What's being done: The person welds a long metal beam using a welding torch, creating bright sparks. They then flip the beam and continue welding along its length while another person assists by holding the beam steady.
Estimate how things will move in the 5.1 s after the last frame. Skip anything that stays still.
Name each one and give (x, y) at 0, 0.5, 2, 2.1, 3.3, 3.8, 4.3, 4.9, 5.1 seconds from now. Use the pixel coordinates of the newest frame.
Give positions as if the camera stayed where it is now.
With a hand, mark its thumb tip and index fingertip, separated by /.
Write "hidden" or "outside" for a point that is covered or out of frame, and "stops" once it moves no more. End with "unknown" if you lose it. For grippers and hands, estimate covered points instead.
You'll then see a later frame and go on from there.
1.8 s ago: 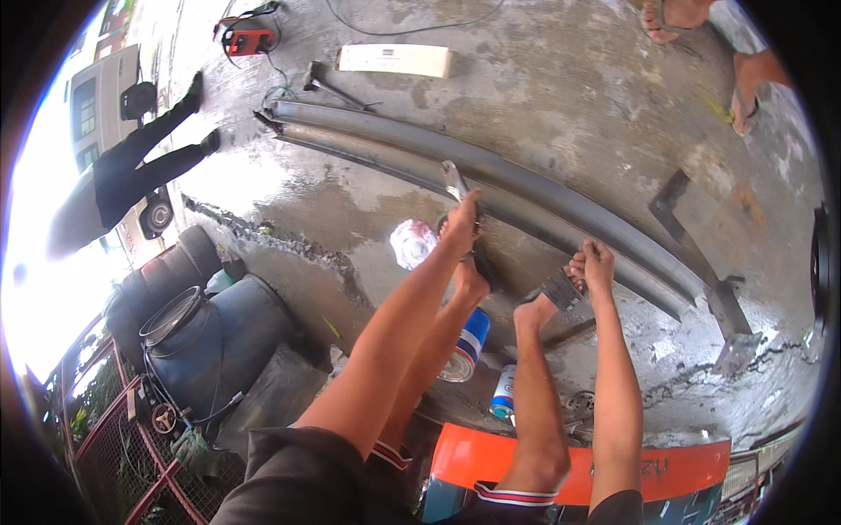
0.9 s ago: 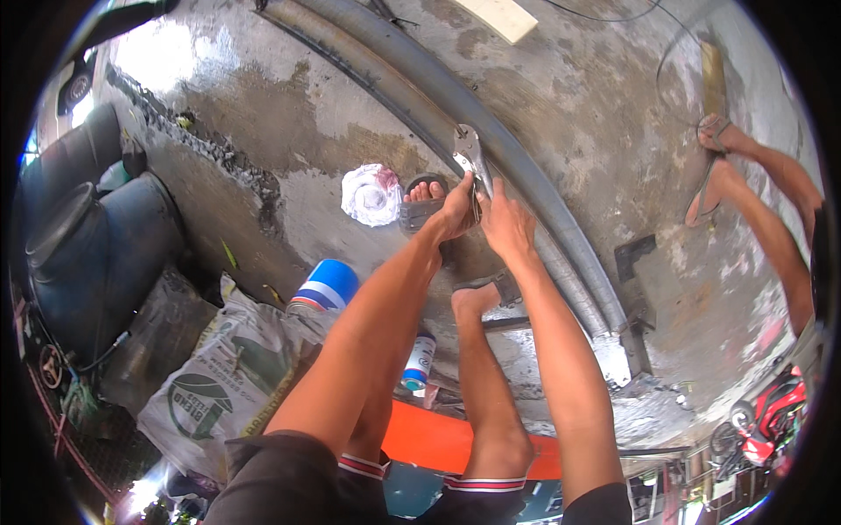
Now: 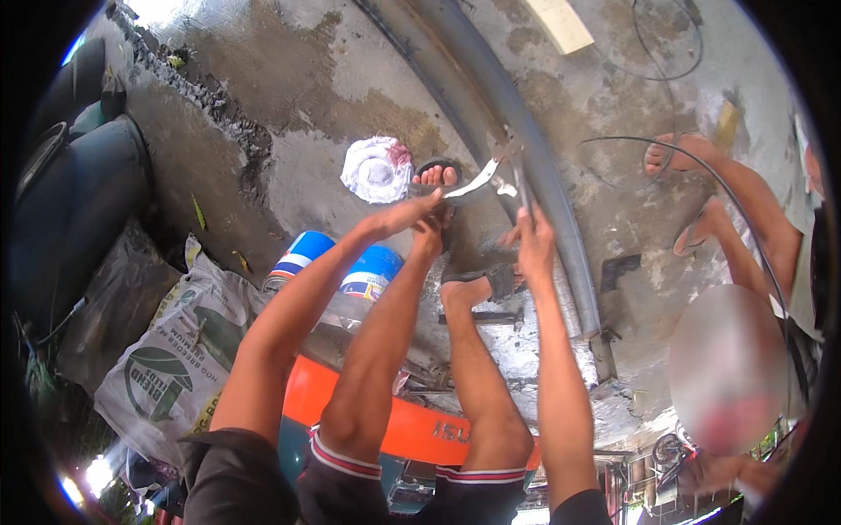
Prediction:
metal locking pliers: (506, 177) (464, 254) (544, 347) (548, 345) (524, 301) (524, 267) (539, 269) stops
left hand: (442, 194)/(452, 212) (439, 266)/(408, 277) (539, 349)/(522, 330) (543, 348)/(524, 329) (522, 319)/(494, 311) (518, 273)/(495, 274) (551, 280)/(515, 290) (535, 287)/(521, 292) (542, 284)/(529, 292)
right hand: (521, 208)/(516, 199) (476, 299)/(469, 282) (541, 343)/(537, 341) (549, 340)/(545, 339) (518, 303)/(512, 307) (521, 268)/(510, 266) (537, 261)/(525, 254) (553, 267)/(533, 253) (552, 265)/(555, 245)

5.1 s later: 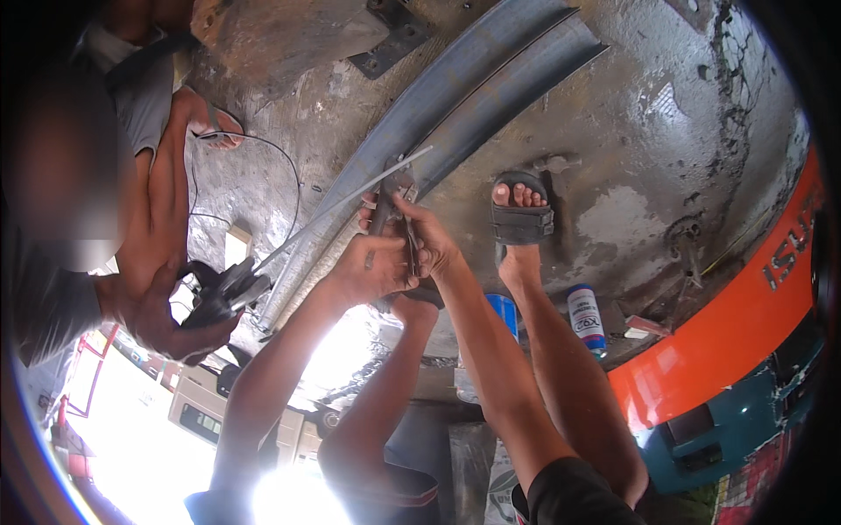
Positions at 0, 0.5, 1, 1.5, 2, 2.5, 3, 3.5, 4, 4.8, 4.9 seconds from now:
metal locking pliers: (398, 217) (399, 205) (405, 202) (407, 206) (408, 207) (402, 200) (403, 213) (399, 206) (409, 206) (396, 211) (397, 212)
left hand: (396, 236)/(419, 244) (391, 210)/(409, 234) (392, 218)/(418, 239) (392, 237)/(426, 249) (393, 237)/(422, 244) (385, 209)/(408, 234) (389, 197)/(421, 239) (411, 204)/(433, 226) (418, 201)/(437, 222) (402, 220)/(419, 231) (392, 243)/(415, 255)
right hand: (399, 185)/(368, 199) (377, 180)/(369, 200) (389, 188)/(373, 197) (405, 204)/(372, 193) (400, 196)/(377, 202) (382, 176)/(368, 198) (365, 251)/(378, 268) (386, 247)/(395, 246) (408, 208)/(436, 222) (402, 210)/(422, 233) (432, 241)/(456, 243)

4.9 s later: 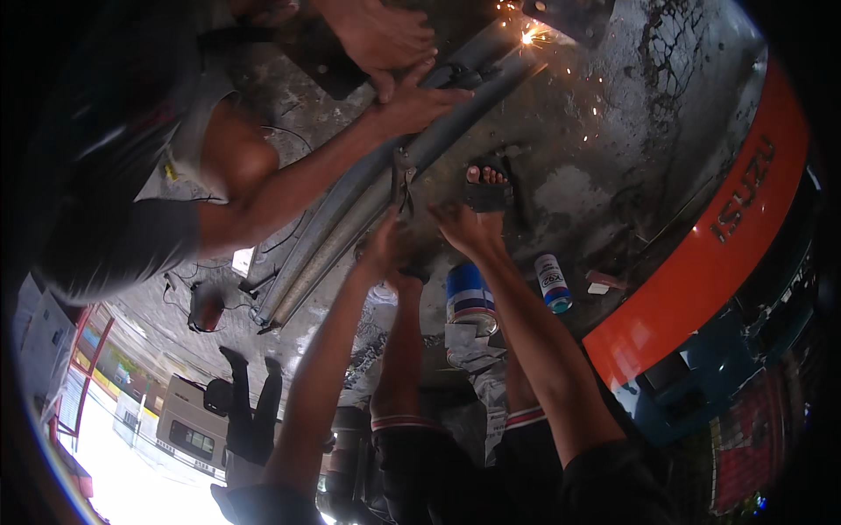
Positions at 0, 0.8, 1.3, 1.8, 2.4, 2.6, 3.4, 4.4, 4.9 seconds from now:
left hand: (394, 210)/(408, 224) (434, 402)/(391, 382) (421, 388)/(395, 376) (414, 386)/(389, 376) stops
right hand: (425, 203)/(441, 210) (500, 373)/(527, 328) (503, 366)/(516, 330) (494, 370)/(506, 337) (490, 371)/(508, 336) stops

